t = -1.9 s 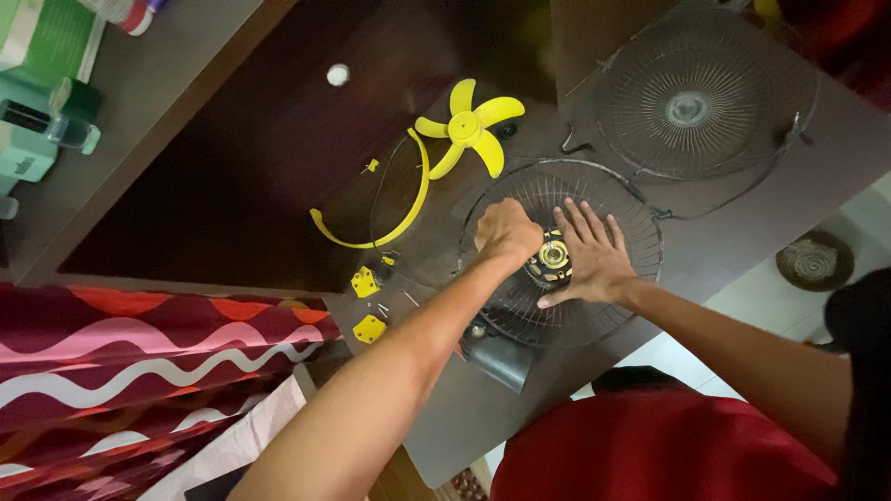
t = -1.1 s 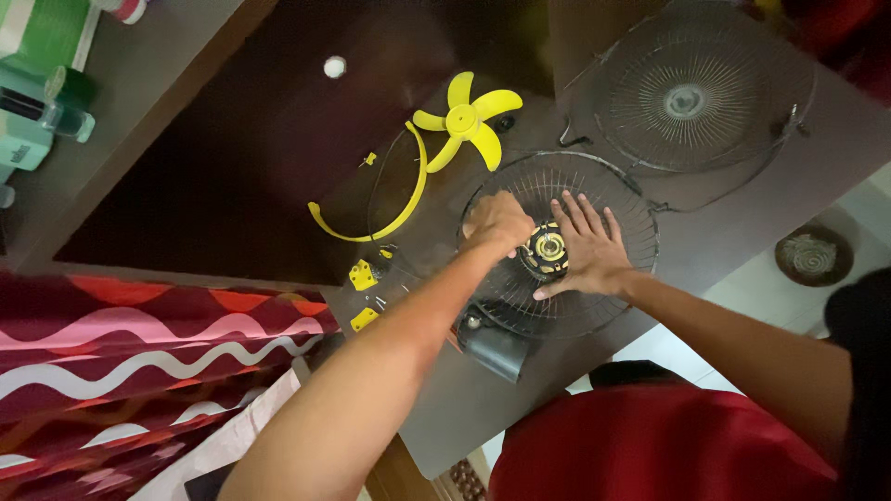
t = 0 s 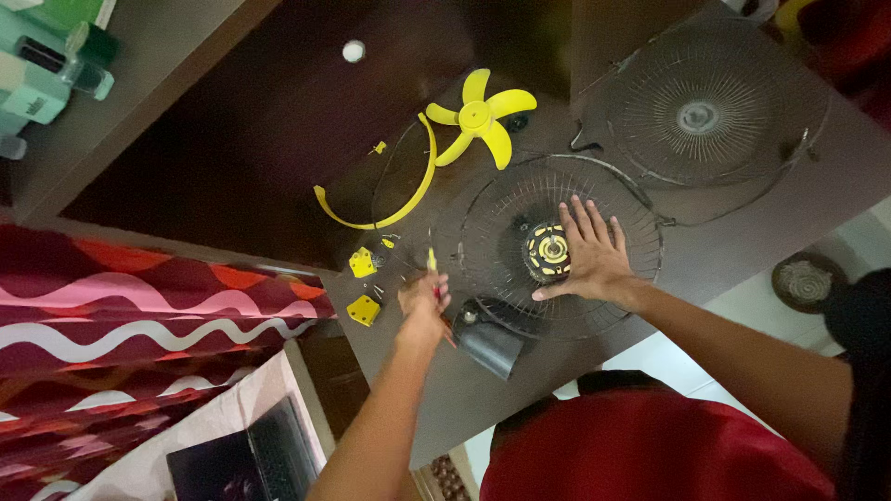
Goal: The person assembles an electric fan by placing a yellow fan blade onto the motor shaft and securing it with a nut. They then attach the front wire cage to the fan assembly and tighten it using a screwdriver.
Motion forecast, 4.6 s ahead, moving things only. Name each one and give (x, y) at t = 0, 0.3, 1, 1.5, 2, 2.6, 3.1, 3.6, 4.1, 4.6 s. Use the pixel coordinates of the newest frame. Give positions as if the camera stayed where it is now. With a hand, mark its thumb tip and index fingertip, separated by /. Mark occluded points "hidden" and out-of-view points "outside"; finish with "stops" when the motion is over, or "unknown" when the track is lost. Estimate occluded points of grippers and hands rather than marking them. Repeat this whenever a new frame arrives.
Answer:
long orange-handled screwdriver: (445, 334) (445, 334) (427, 301) (399, 271) (478, 249) (506, 243) (509, 241) (512, 242) (515, 246) hidden
left hand: (436, 281)/(436, 279) (444, 286)/(440, 278) (435, 306)/(424, 318) (410, 288)/(401, 286) (479, 257)/(471, 238) (497, 246)/(497, 237) (501, 246)/(500, 236) (501, 245)/(505, 233) (505, 249)/(510, 240) (514, 230)/(520, 230)

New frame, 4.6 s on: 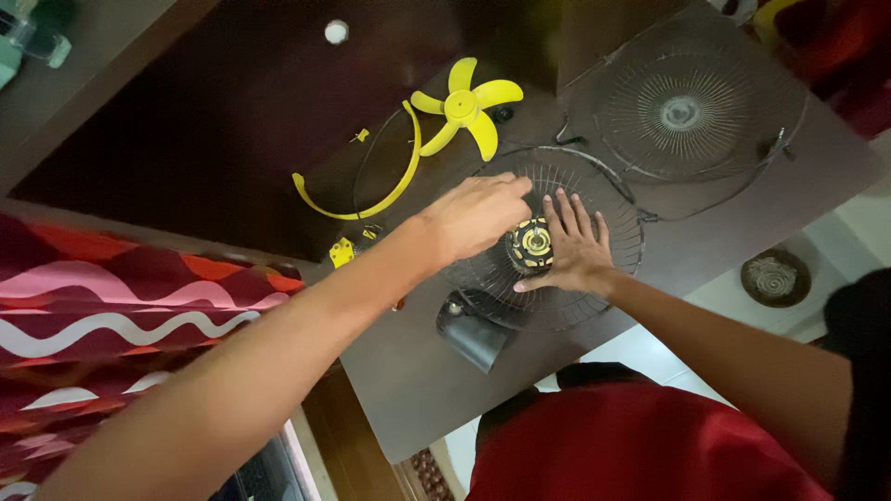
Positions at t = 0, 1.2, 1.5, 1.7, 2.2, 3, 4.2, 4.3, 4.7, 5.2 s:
left hand: (496, 226)/(502, 226) (498, 228)/(499, 224) (493, 230)/(497, 229) (499, 230)/(500, 225) (498, 223)/(501, 213) (504, 225)/(495, 216) (496, 246)/(503, 235) (494, 245)/(506, 233) (496, 241)/(497, 231) (501, 230)/(490, 220)

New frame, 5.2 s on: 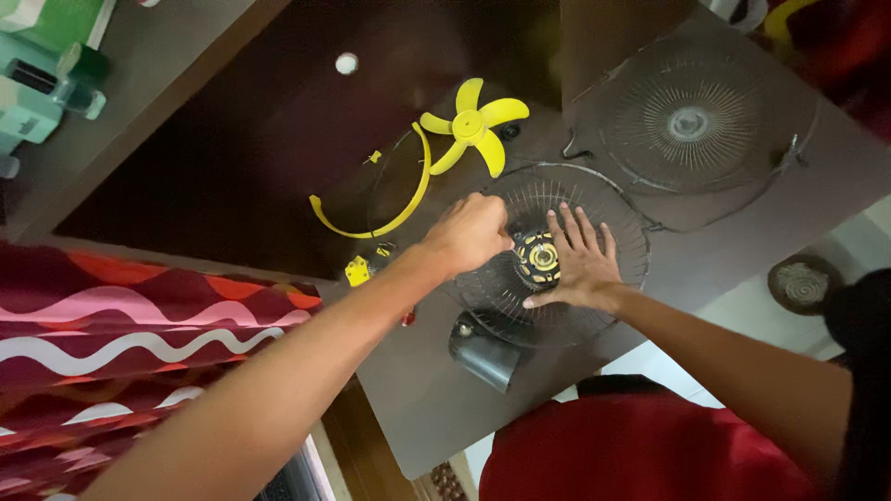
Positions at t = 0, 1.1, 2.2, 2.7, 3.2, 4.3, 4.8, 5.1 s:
left hand: (508, 246)/(496, 236) (509, 234)/(511, 221) (517, 237)/(511, 224) (528, 240)/(514, 228) (514, 234)/(518, 213) (524, 229)/(507, 216) (518, 222)/(517, 205) (507, 229)/(510, 211)

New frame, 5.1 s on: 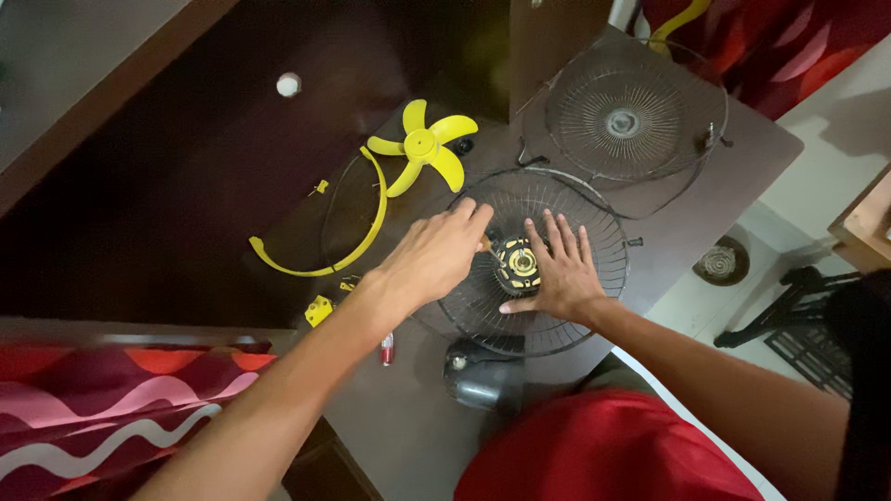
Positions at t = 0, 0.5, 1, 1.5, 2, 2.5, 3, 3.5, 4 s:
left hand: (477, 246)/(476, 227) (495, 249)/(480, 238) (499, 242)/(474, 225) (488, 249)/(479, 227) (497, 234)/(478, 232) (487, 239)/(473, 219) (496, 231)/(476, 222) (490, 241)/(476, 224) (498, 237)/(474, 226)

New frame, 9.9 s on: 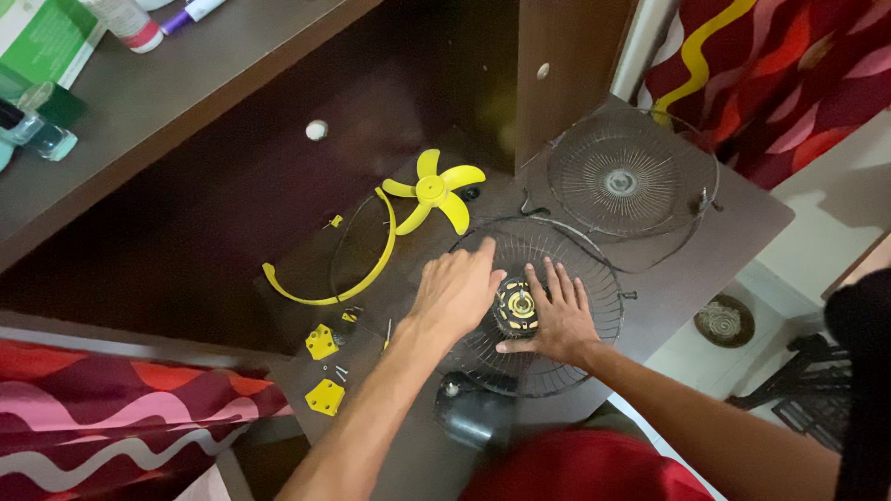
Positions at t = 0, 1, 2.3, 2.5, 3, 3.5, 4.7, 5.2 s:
long orange-handled screwdriver: (496, 284) (492, 279) (492, 268) (489, 268) (492, 267) (494, 267) (483, 266) (488, 276)
left hand: (501, 275)/(483, 258) (499, 269)/(483, 269) (501, 264)/(496, 236) (508, 271)/(485, 263) (501, 265)/(489, 249) (504, 259)/(491, 241) (505, 264)/(476, 261) (495, 254)/(479, 263)

